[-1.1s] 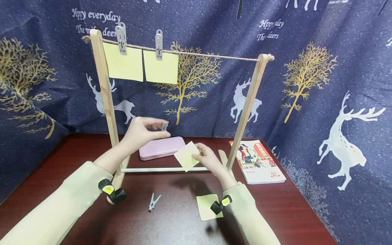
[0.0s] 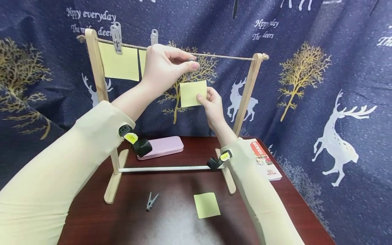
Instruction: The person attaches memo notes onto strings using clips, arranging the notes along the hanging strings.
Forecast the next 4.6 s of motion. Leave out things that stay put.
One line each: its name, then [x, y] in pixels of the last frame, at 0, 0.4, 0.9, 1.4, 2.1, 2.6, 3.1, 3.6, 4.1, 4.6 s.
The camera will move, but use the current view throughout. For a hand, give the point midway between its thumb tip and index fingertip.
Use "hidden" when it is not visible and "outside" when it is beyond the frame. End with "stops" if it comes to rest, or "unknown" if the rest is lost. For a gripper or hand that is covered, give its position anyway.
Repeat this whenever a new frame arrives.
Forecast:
yellow memo note: [193, 94] [194, 83] [191, 78] [190, 74] stops
gray clothespin clip: [192, 61] [191, 48] [191, 43] [191, 51] stops
left hand: [196, 60] [196, 38] [197, 29] [196, 38] [197, 43] [198, 41] [197, 43] [191, 49] [179, 93] [163, 135]
right hand: [197, 92] [198, 83] [195, 76] [194, 71] [194, 70] [195, 71] [195, 76] [198, 87] [201, 111] [201, 136]

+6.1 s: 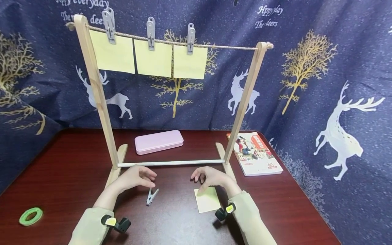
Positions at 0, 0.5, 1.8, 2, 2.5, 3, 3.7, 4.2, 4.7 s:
yellow memo note: [207, 199] [206, 199] [202, 192] [202, 192] [201, 193] [202, 194] [201, 190] [202, 190] [202, 186]
gray clothespin clip: [151, 196] [151, 195] [153, 190] [154, 190] [154, 189] [155, 189] stops
left hand: [154, 182] [151, 188] [155, 191] [155, 192] [155, 192] [155, 193] [156, 193] [156, 192] [157, 190]

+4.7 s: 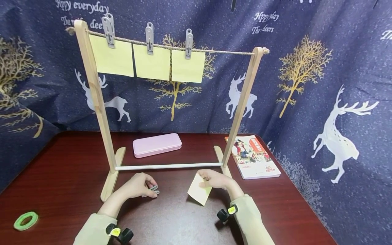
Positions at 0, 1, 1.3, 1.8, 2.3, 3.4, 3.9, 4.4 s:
yellow memo note: [200, 189] [199, 183] [199, 180] [202, 171] [206, 148] [217, 97] [222, 78] [223, 73]
gray clothespin clip: [154, 190] [161, 179] [162, 174] [169, 158] [179, 133] [217, 73] [231, 43] [232, 33]
left hand: [155, 193] [163, 181] [165, 176] [171, 160] [181, 135] [221, 74] [237, 42] [238, 31]
right hand: [197, 186] [197, 178] [197, 176] [202, 165] [208, 144] [221, 93] [228, 73] [228, 68]

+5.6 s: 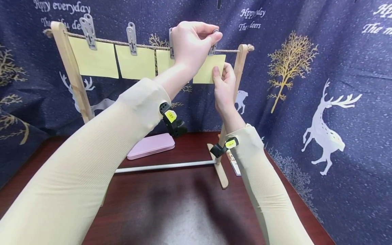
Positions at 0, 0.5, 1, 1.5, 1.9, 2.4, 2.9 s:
left hand: [219, 28] [218, 32] [216, 34] [217, 37] [216, 39] [209, 53] [185, 90]
right hand: [215, 64] [215, 62] [214, 62] [214, 61] [213, 67] [210, 81] [205, 101]

